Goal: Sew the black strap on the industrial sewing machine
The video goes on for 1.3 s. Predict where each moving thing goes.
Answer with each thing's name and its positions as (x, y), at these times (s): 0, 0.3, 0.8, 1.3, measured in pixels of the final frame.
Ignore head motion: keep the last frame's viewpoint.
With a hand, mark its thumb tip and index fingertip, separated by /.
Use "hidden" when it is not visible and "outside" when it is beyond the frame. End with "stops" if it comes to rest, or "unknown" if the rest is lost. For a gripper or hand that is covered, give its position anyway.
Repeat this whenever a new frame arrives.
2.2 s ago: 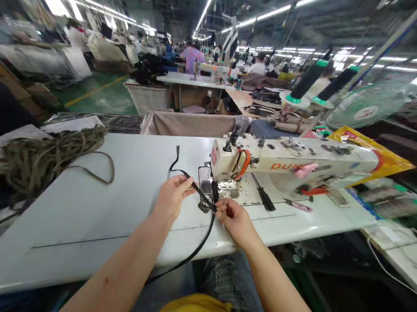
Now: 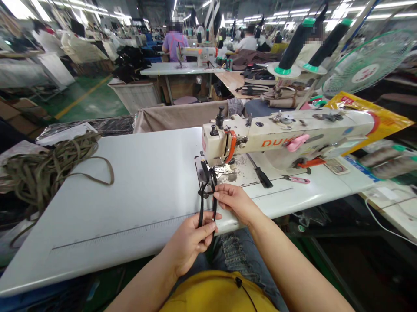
right hand: (212, 194)/(213, 193) (209, 199)/(208, 196) (222, 189)/(221, 191) (307, 156)/(313, 155)

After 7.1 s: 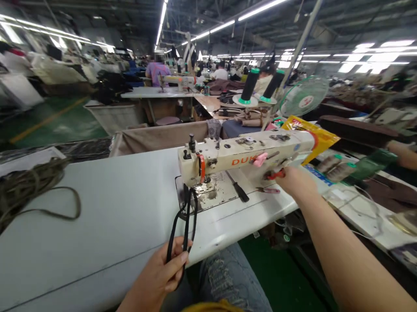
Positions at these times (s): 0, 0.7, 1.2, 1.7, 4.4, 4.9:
long black strap: (186, 230) (177, 233) (178, 233) (180, 230) (138, 226) (141, 214)
left hand: (191, 249)/(191, 243) (178, 246)/(181, 237) (179, 248)/(182, 241) (181, 250)/(183, 244) unknown

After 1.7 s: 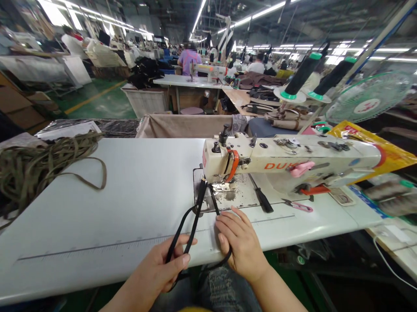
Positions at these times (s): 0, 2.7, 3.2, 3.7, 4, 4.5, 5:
long black strap: (194, 227) (154, 213) (158, 201) (162, 192) (184, 179) (195, 164) (180, 167)

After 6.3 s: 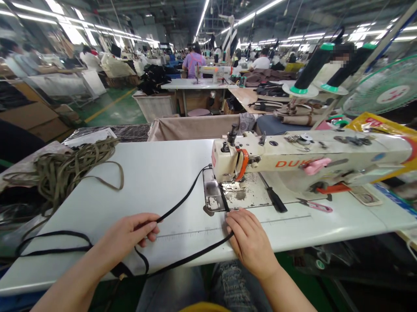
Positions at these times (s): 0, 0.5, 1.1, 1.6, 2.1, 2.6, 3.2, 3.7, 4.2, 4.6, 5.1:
long black strap: (177, 205) (181, 212) (186, 217) (190, 218) (194, 214) (197, 214) (213, 218) (218, 227) (221, 224) stops
left hand: (159, 223)/(161, 221) (172, 230)/(176, 216) (182, 233)/(186, 208) (188, 234)/(192, 210) (192, 230)/(194, 213) (198, 222)/(198, 224) (217, 224)/(215, 224) (212, 195)/(211, 200) (215, 197)/(214, 201) (221, 207)/(218, 210) (221, 211)/(218, 211)
right hand: (231, 229)/(222, 220) (230, 228)/(223, 220) (229, 227)/(223, 221) (229, 227)/(222, 221) (230, 227)/(223, 220) (229, 228)/(223, 220) (213, 248)/(208, 241) (233, 276)/(231, 283) (242, 281)/(254, 295) (259, 290)/(269, 303) (266, 301)/outside

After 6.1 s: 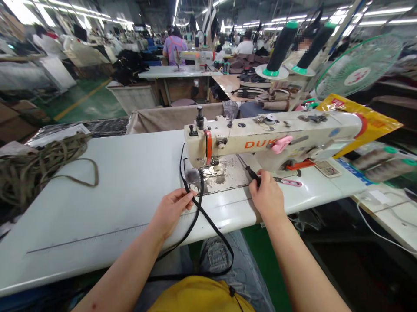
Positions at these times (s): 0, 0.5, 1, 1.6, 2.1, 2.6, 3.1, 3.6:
long black strap: (199, 207) (198, 207) (198, 207) (198, 208) (207, 200) (196, 212) (211, 217) (215, 217)
black-handled screwdriver: (251, 172) (264, 223) (248, 216) (247, 181) (244, 179) stops
left hand: (195, 193)/(196, 194) (192, 192)/(194, 193) (192, 192)/(195, 193) (194, 196)/(195, 195) (200, 227)/(199, 225) (204, 220)/(202, 199) (231, 291)/(234, 295) (232, 288)/(240, 289)
right hand: (257, 180)/(256, 173) (268, 243)/(271, 232) (252, 228)/(252, 218) (248, 196)/(248, 186) (230, 196)/(224, 190) (216, 212)/(201, 215) (201, 202)/(197, 195) (207, 205)/(200, 195)

